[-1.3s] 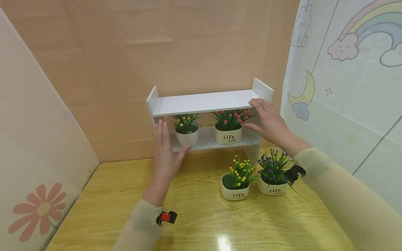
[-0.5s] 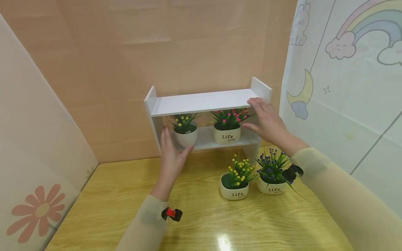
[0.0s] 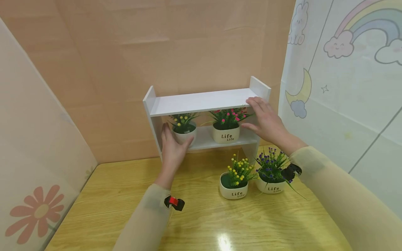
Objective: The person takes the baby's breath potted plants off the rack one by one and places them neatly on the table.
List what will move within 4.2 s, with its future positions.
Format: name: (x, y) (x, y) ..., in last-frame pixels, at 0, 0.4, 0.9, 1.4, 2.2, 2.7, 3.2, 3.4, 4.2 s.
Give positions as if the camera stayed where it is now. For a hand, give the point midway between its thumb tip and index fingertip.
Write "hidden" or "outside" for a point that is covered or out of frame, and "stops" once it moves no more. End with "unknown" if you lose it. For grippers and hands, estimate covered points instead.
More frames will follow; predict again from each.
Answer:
yellow flowers in round white pot: (184, 130) (185, 130) (184, 130) (185, 130) (186, 135) (186, 142) (188, 152) (189, 155) (199, 172)
left hand: (181, 130) (183, 127) (186, 127) (188, 128) (188, 139) (188, 143) (189, 154) (189, 159) (198, 175)

